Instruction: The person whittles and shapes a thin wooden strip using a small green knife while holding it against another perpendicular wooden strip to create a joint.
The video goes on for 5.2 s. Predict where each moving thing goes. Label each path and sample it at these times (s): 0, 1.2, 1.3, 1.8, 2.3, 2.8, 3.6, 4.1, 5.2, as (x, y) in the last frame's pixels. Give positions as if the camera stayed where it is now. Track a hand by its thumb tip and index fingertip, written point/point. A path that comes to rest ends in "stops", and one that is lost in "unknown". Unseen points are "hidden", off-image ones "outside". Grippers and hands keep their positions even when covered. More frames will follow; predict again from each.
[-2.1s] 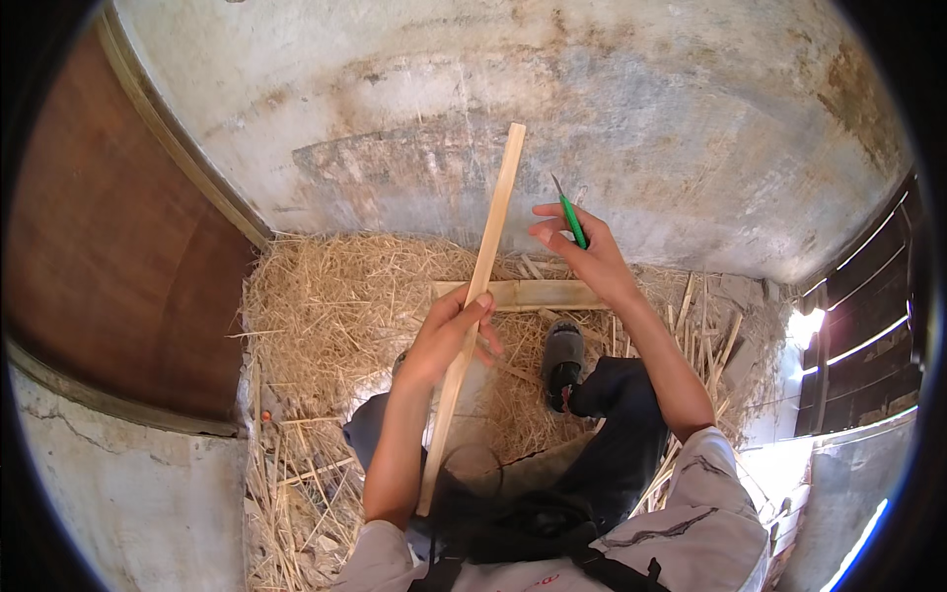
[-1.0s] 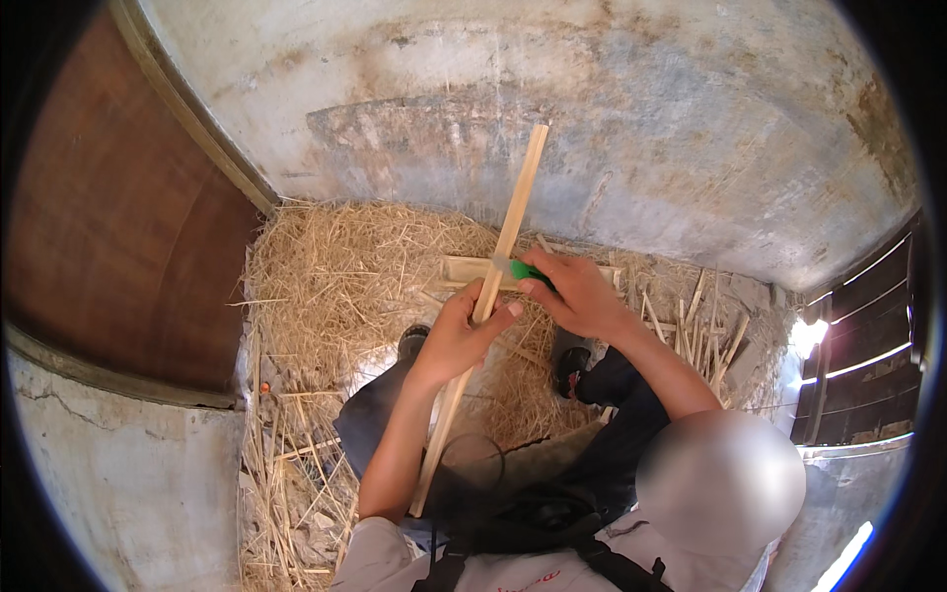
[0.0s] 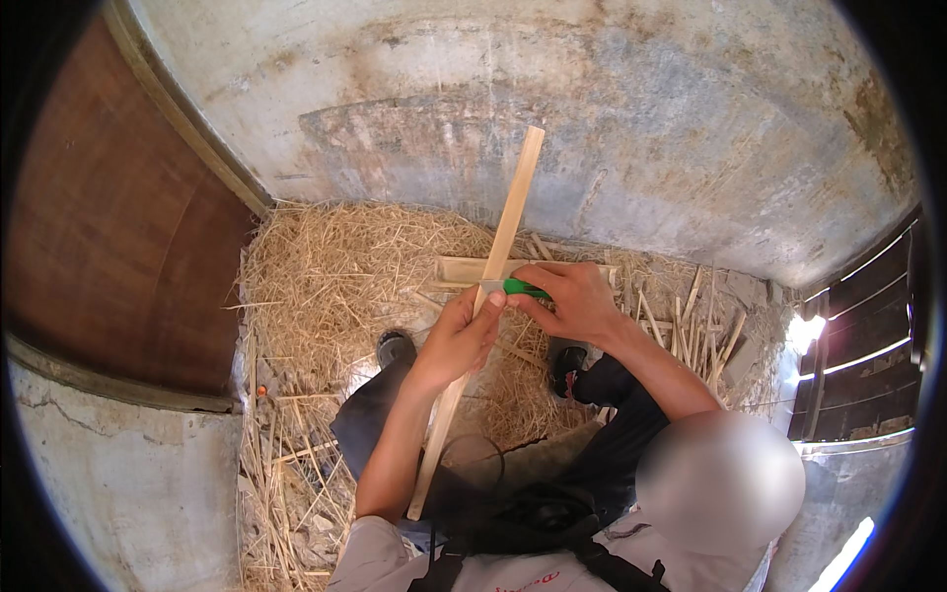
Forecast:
long thin bamboo strip: (476, 320) (496, 328) (500, 329) (477, 327) (475, 327) (472, 329) stops
small green knife: (521, 289) (591, 208) (608, 200) (566, 246) (551, 255) (509, 297) (520, 284) (530, 271) (520, 281)
left hand: (499, 290)/(499, 317) (515, 316)/(505, 346) (518, 323)/(509, 348) (498, 307)/(497, 323) (513, 319)/(496, 322) (508, 301)/(497, 329) (497, 289)/(493, 320) (496, 294)/(493, 321) (492, 293)/(500, 313)
right hand: (510, 301)/(517, 283) (577, 208)/(582, 203) (593, 198)/(596, 197) (551, 253)/(561, 230) (540, 262)/(545, 250) (506, 310)/(509, 292) (514, 297)/(518, 279) (523, 280)/(528, 264) (513, 295)/(517, 274)

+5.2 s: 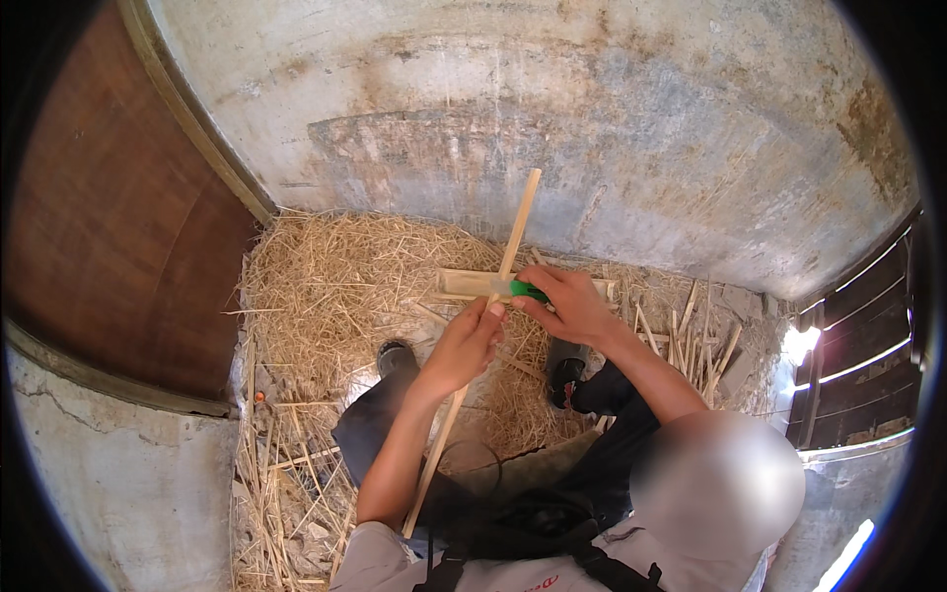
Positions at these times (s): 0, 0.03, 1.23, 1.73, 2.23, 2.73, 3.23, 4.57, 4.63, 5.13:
long thin bamboo strip: (479, 340) (479, 340) (472, 344) (473, 347) (471, 349) (468, 351) (468, 355) (486, 355) (485, 354) (467, 357)
small green knife: (524, 290) (522, 291) (513, 307) (520, 295) (523, 291) (523, 289) (529, 279) (566, 233) (567, 239) (515, 298)
left hand: (498, 301)/(505, 321) (498, 300)/(505, 321) (501, 304)/(489, 315) (498, 305)/(486, 322) (495, 306)/(484, 326) (492, 310)/(485, 324) (490, 315)/(483, 329) (510, 323)/(512, 321) (508, 320)/(509, 319) (506, 309)/(501, 308)
right hand: (517, 303)/(521, 283) (516, 304)/(520, 284) (505, 318)/(510, 300) (512, 306)/(516, 288) (514, 304)/(519, 283) (512, 303)/(519, 284) (517, 293)/(524, 274) (534, 248)/(536, 224) (536, 247)/(538, 226) (510, 311)/(513, 294)

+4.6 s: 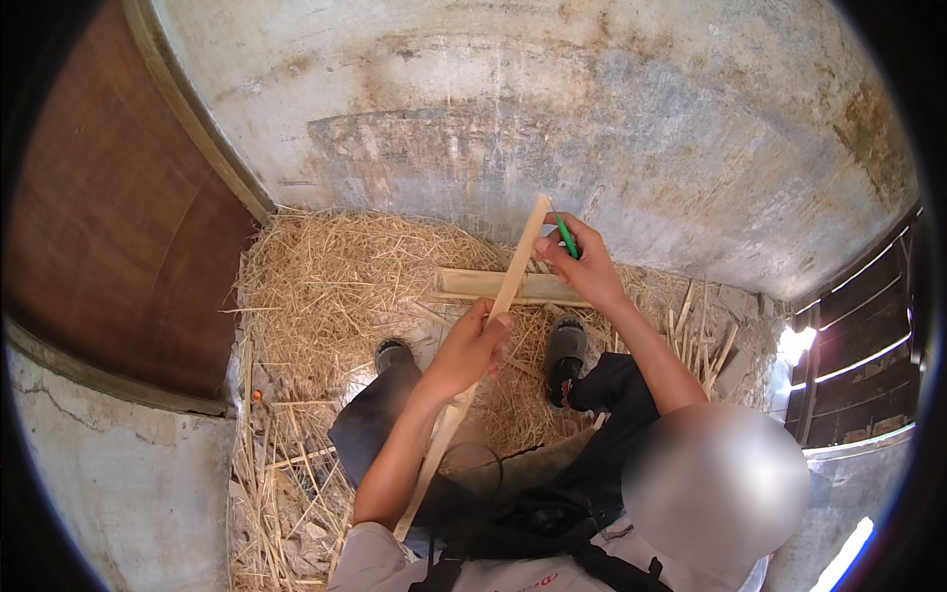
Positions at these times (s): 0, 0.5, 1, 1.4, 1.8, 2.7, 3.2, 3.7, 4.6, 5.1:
long thin bamboo strip: (485, 351) (468, 353) (466, 356) (466, 357) (470, 359) (465, 357) (463, 360) (469, 368) (473, 363) (464, 363)
small green knife: (567, 237) (516, 295) (511, 298) (522, 280) (547, 246) (510, 298) (511, 293) (557, 237) (527, 281) (513, 298)
left hand: (508, 316)/(510, 316) (507, 305)/(501, 304) (489, 302)/(477, 317) (489, 306)/(476, 318) (496, 313)/(479, 323) (494, 304)/(491, 319) (489, 304)/(487, 315) (497, 315)/(491, 334) (504, 310)/(498, 316) (491, 305)/(481, 320)
right hand: (536, 245)/(538, 224) (510, 308)/(514, 291) (501, 310)/(508, 294) (511, 293)/(517, 273) (534, 251)/(540, 240) (504, 309)/(510, 295) (502, 304)/(509, 290) (542, 241)/(549, 235) (523, 289)/(528, 274) (506, 309)/(513, 296)

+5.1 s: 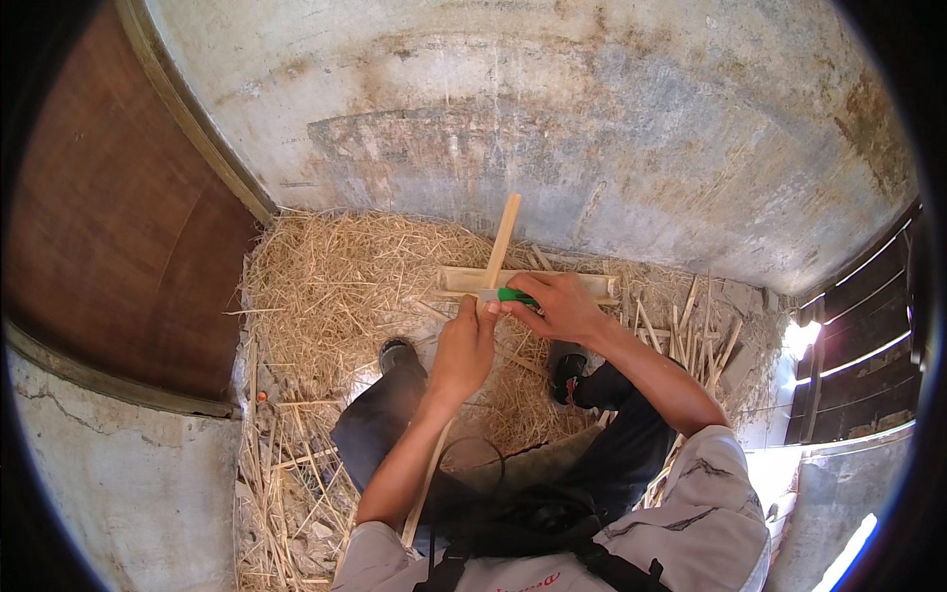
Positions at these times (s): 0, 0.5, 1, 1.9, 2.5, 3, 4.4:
small green knife: (513, 296) (543, 247) (602, 209) (516, 296) (548, 248) (559, 254) (608, 207)
left hand: (492, 303)/(482, 318) (493, 310)/(482, 322) (514, 323)/(499, 329) (497, 304)/(491, 305) (501, 312)/(493, 314) (503, 307)/(496, 322) (504, 316)/(496, 333)
right hand: (507, 307)/(514, 294) (528, 261)/(536, 251) (586, 202)/(593, 209) (507, 306)/(515, 295) (536, 256)/(543, 245) (544, 259)/(550, 252) (590, 205)/(596, 209)

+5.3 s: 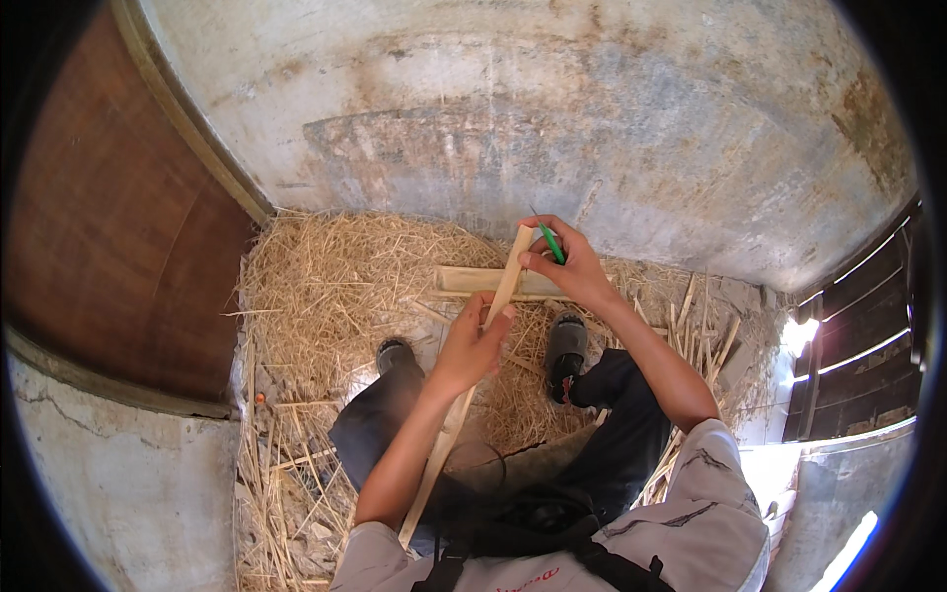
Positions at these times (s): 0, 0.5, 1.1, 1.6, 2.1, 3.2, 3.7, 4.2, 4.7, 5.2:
small green knife: (552, 243) (524, 275) (528, 269) (541, 240) (582, 214) (543, 244) (540, 246) (540, 249) (597, 207) (662, 280)
left hand: (508, 308)/(507, 310) (493, 302)/(492, 301) (494, 308)/(483, 310) (493, 305)/(483, 308) (490, 305)/(487, 307) outside outside outside (465, 437)/(423, 388) (468, 411)/(475, 392)
right hand: (522, 254)/(523, 223) (517, 286)/(521, 266) (516, 280)/(522, 260) (526, 249)/(534, 236) (567, 216)/(564, 217) (516, 245)/(514, 244) (512, 244)/(511, 244) (511, 245)/(508, 247) (572, 190)/(566, 186) (658, 254)/(643, 236)

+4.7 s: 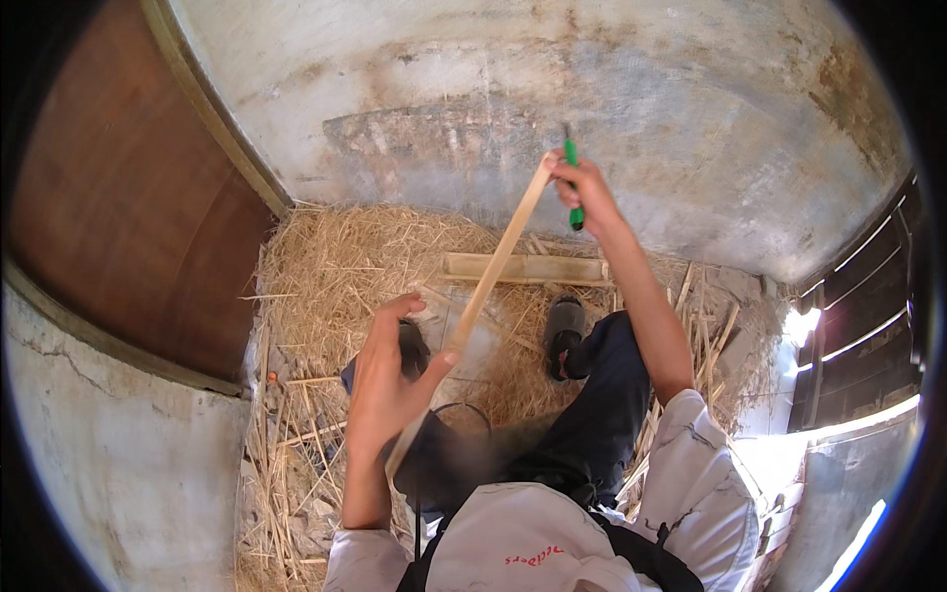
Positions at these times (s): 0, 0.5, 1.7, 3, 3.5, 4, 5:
long thin bamboo strip: (469, 318) (470, 302) (496, 298) (492, 331) (499, 312) (485, 307) (487, 317)
small green knife: (573, 176) (626, 227) (525, 327) (600, 244) (562, 275) (525, 321) (523, 315)
left hand: (451, 356)/(417, 310) (456, 340)/(464, 328) (483, 367)/(460, 328) (473, 382)/(468, 353) (469, 340)/(499, 344) (478, 341)/(479, 321) (473, 350)/(472, 332)
right hand: (548, 161)/(545, 161) (617, 201)/(608, 192) (511, 340)/(518, 315) (576, 242)/(573, 229) (523, 279)/(517, 272) (508, 334)/(517, 312) (508, 326)/(518, 304)

